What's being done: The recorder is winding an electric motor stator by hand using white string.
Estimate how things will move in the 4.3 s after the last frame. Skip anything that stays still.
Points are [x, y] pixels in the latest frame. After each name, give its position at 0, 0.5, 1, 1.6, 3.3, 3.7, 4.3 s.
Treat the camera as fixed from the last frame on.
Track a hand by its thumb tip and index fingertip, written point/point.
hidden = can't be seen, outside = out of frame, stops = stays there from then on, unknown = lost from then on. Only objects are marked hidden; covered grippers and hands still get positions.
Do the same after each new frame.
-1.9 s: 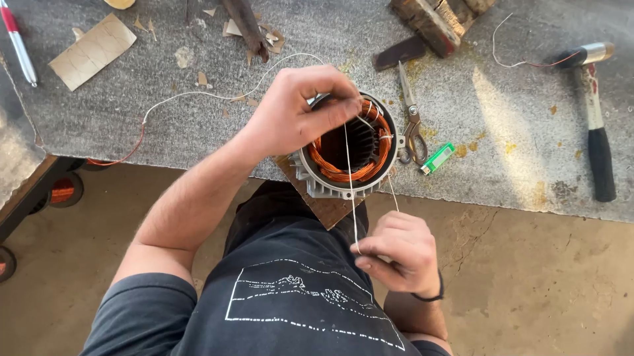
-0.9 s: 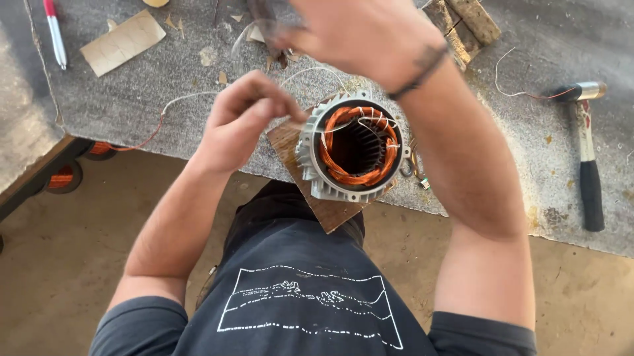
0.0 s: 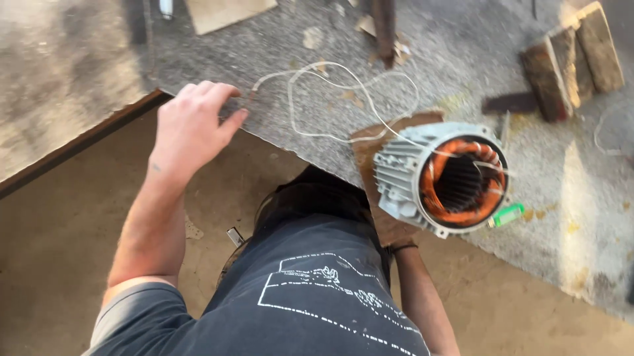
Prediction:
white string: [342, 89] [341, 89] [404, 128] [424, 249] hidden [493, 266] [486, 216]
copper wire needle: [241, 96] [281, 144] [361, 240] [498, 290] hidden hidden [557, 140]
left hand: [246, 113]/[234, 97] [231, 103]/[227, 101] [343, 207]/[343, 203] [436, 222]/[459, 199] [410, 210]/[423, 195] [439, 341]/[454, 345] [441, 173]/[457, 160]
right hand: [368, 203]/[370, 189] [391, 258]/[393, 242] [446, 291]/[438, 276] [467, 319]/[486, 316] unknown

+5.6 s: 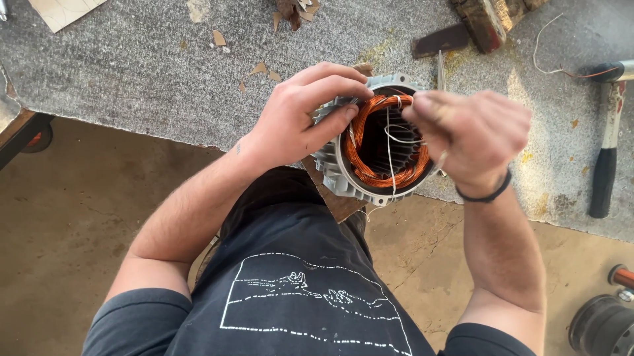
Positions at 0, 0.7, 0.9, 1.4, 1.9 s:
white string: [392, 173] [407, 186] [418, 191] [414, 193] [392, 193]
copper wire needle: [406, 97] [410, 108] [411, 111] [413, 120] hidden
left hand: [353, 110]/[366, 91] [382, 136]/[377, 132] [389, 137]/[383, 136] [392, 145]/[390, 147] [385, 132]/[381, 129]
right hand: [408, 109]/[423, 105] [406, 86]/[410, 80] [422, 99]/[416, 81] [438, 245]/[444, 233] [409, 222]/[413, 210]

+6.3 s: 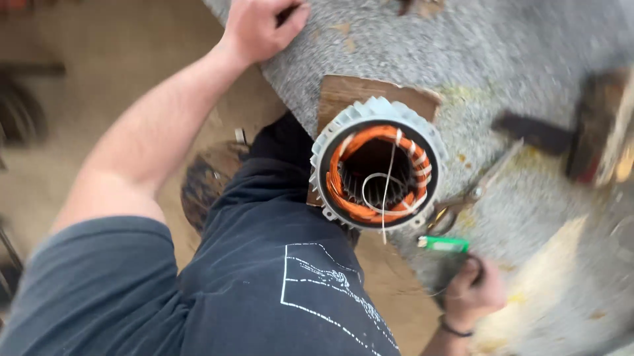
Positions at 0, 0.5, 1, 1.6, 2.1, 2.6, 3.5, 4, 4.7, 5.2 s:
white string: [386, 193] [445, 196] [524, 158] [399, 179] [428, 154] [471, 276] [438, 213] [436, 248] [547, 283] [470, 267]
round wooden stool: [210, 183] [210, 183] [226, 212] [212, 214] [260, 164] [248, 142] hidden hidden [332, 123] [249, 70]
left hand: [303, 17]/[300, 15] [213, 44]/[205, 35] [185, 196]/[191, 203] [180, 175]/[180, 176] [243, 98]/[238, 103] [263, 89]/[257, 90] [262, 88]/[264, 86] [311, 97]/[308, 100] [339, 101]/[335, 91] [258, 95]/[260, 87]
right hand: [475, 258]/[474, 256] [465, 251]/[482, 242] [516, 201]/[554, 187] [437, 254]/[475, 231] [488, 248]/[500, 224] [495, 264]/[504, 267] [526, 238]/[538, 247] [583, 227]/[584, 240] outside outside

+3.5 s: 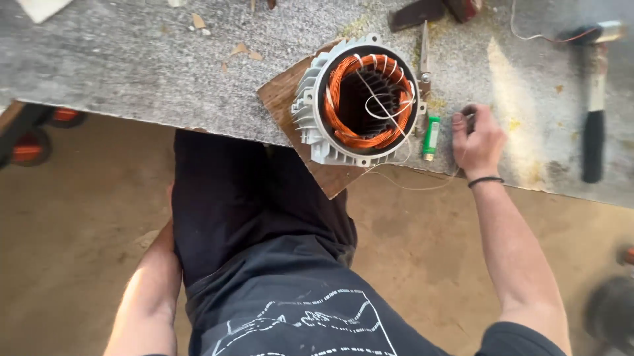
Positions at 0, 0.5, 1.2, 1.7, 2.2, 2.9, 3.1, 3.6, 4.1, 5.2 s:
electric motor stator with copper windings: [359, 102] [359, 102] [359, 102] [359, 102] [359, 102] [342, 128] [331, 113] [272, 91] [265, 102] [265, 102]
white string: [401, 143] [417, 167] [485, 129] [443, 160] [385, 202] [350, 142] [350, 142] [350, 142] [293, 145] [270, 159]
round wooden stool: hidden hidden [270, 155] [191, 167] hidden hidden hidden hidden hidden hidden
square brown board: [297, 124] [297, 124] [297, 124] [297, 124] [297, 124] [297, 124] [288, 110] [250, 116] [229, 133] [229, 133]
left hand: [192, 177]/[191, 174] [234, 151]/[233, 156] [262, 135]/[251, 131] [216, 179]/[213, 171] [259, 146]/[276, 100] [304, 184]/[277, 89] [290, 154]/[266, 74] [218, 127]/[211, 50] [176, 152]/[175, 136] [344, 202]/[340, 195]
right hand: [456, 113]/[465, 113] [474, 81]/[480, 88] [541, 38]/[542, 32] [530, 87]/[570, 64] [474, 149]/[467, 151] [361, 159]/[386, 118] [358, 144]/[384, 105] [326, 148]/[344, 94] [539, 35]/[484, 23] [317, 152]/[326, 131]

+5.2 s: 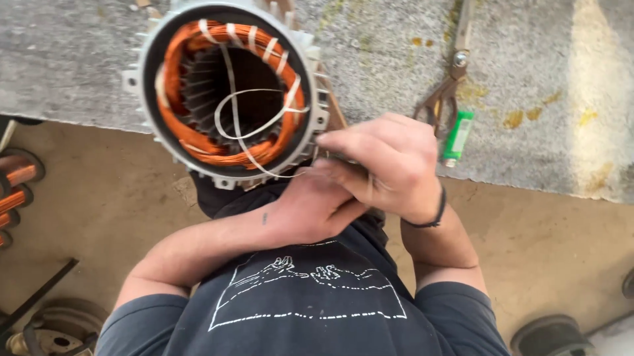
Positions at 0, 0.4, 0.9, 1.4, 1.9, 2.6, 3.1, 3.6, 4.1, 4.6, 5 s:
white string: [258, 163] [281, 175] [377, 229] [455, 181] [354, 231] [261, 205] [199, 217] [193, 208] [169, 213] [189, 212] [184, 213]
copper wire needle: hidden [358, 171] [610, 230] [519, 223] [388, 213] outside outside [255, 1] [250, 43] [254, 9] outside
left hand: [367, 204]/[364, 194] [345, 224]/[351, 220] [335, 277]/[349, 295] [375, 192]/[396, 176] [358, 211]/[350, 155] [273, 247]/[282, 246] [162, 155]/[121, 127] [174, 37]/[151, 27] [195, 53]/[178, 48] [197, 44]/[181, 39] [147, 45]/outside
right hand: [323, 156]/[334, 130] [371, 199]/[379, 166] outside/[629, 224] outside [388, 240]/[405, 152] outside [320, 23]/outside [346, 50]/outside [281, 57]/[313, 30] [295, 44]/[322, 6] [290, 25]/[309, 6]

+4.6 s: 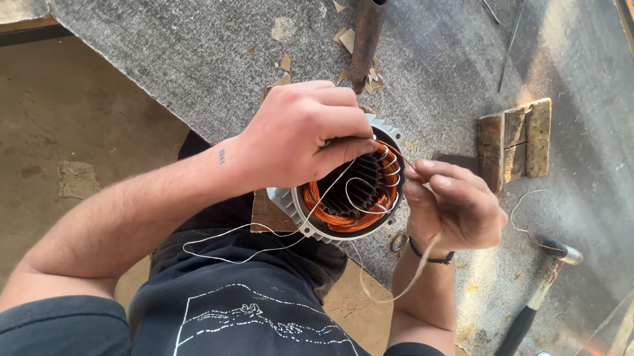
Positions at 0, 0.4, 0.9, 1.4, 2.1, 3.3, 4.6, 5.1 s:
white string: [292, 232] [293, 232] [294, 233] [295, 231] [282, 239] [258, 230] [329, 245] [324, 235]
copper wire needle: [401, 153] [405, 142] [393, 147] [400, 135] [417, 127] hidden [384, 162] hidden
left hand: [370, 148]/[359, 138] [352, 134]/[358, 108] [334, 159]/[339, 137] [335, 161]/[341, 142] [349, 152]/[344, 151] [360, 149]/[356, 140] [368, 198]/[369, 181] [352, 201]/[409, 199]
right hand: [412, 182]/[441, 181] [418, 175]/[438, 178] [397, 180]/[406, 187] [415, 140]/[437, 142] [391, 110]/[408, 110] [396, 95]/[405, 88] [370, 179]/[382, 173] unknown

